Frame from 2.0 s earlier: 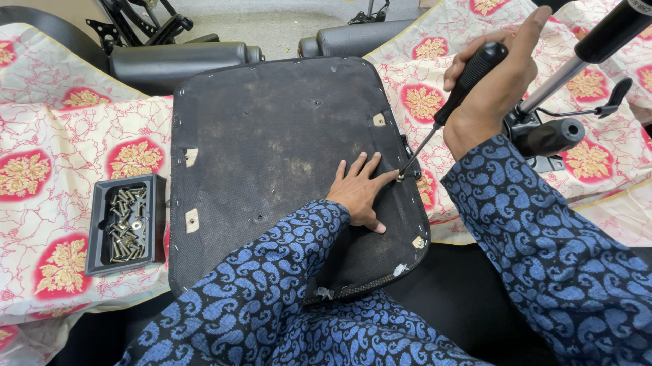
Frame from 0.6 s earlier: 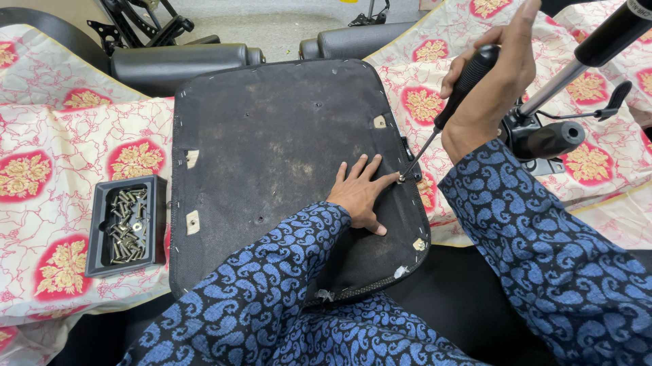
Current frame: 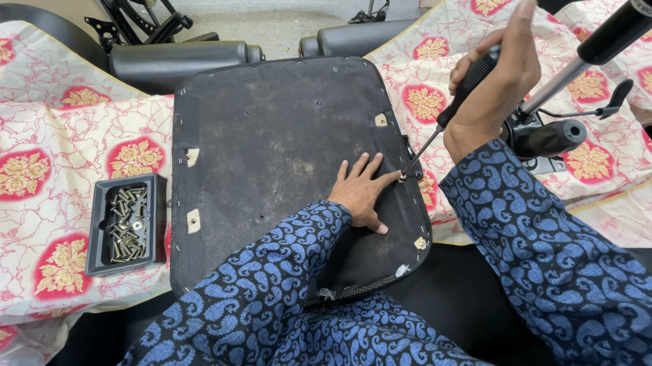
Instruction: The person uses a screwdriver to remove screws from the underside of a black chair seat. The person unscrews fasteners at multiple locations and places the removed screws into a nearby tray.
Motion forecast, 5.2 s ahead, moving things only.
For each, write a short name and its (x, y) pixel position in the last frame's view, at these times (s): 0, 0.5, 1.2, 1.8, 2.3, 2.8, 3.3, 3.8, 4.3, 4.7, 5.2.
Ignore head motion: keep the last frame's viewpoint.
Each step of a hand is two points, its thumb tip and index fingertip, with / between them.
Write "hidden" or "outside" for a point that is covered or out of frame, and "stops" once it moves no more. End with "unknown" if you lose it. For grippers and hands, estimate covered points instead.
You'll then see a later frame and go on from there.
right hand: (534, 18)/(487, 61) (559, 16)/(498, 50) (549, 18)/(494, 49) (541, 20)/(491, 54) (550, 17)/(488, 51) (543, 21)/(485, 50) (531, 13)/(496, 47) (544, 23)/(495, 52) (561, 26)/(493, 62) (549, 31)/(486, 62) (528, 25)/(485, 61)

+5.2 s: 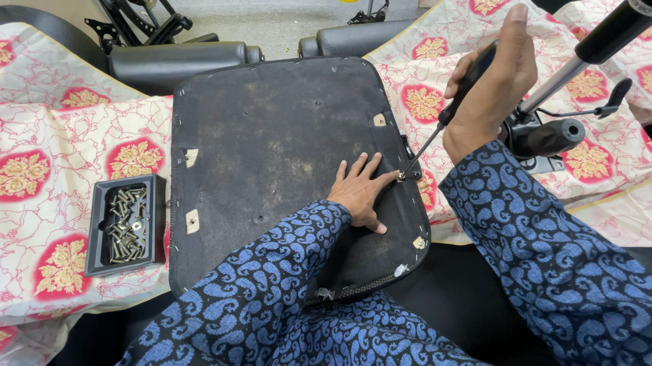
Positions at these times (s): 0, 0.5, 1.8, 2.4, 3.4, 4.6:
right hand: (527, 23)/(484, 60) (530, 17)/(489, 54) (542, 25)/(484, 57) (543, 24)/(483, 52) (534, 28)/(495, 60) (540, 20)/(503, 53)

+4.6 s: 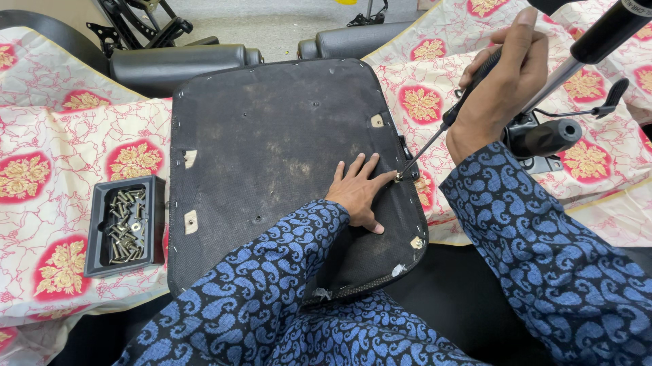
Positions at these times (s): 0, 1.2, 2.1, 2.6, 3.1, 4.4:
black-handled screwdriver: (450, 116) (437, 109) (435, 111) (436, 108) (448, 108) (442, 134)
right hand: (534, 20)/(498, 52) (498, 22)/(484, 30) (466, 33)/(474, 22) (452, 46)/(478, 25) (481, 45)/(505, 16) (461, 152)/(471, 150)

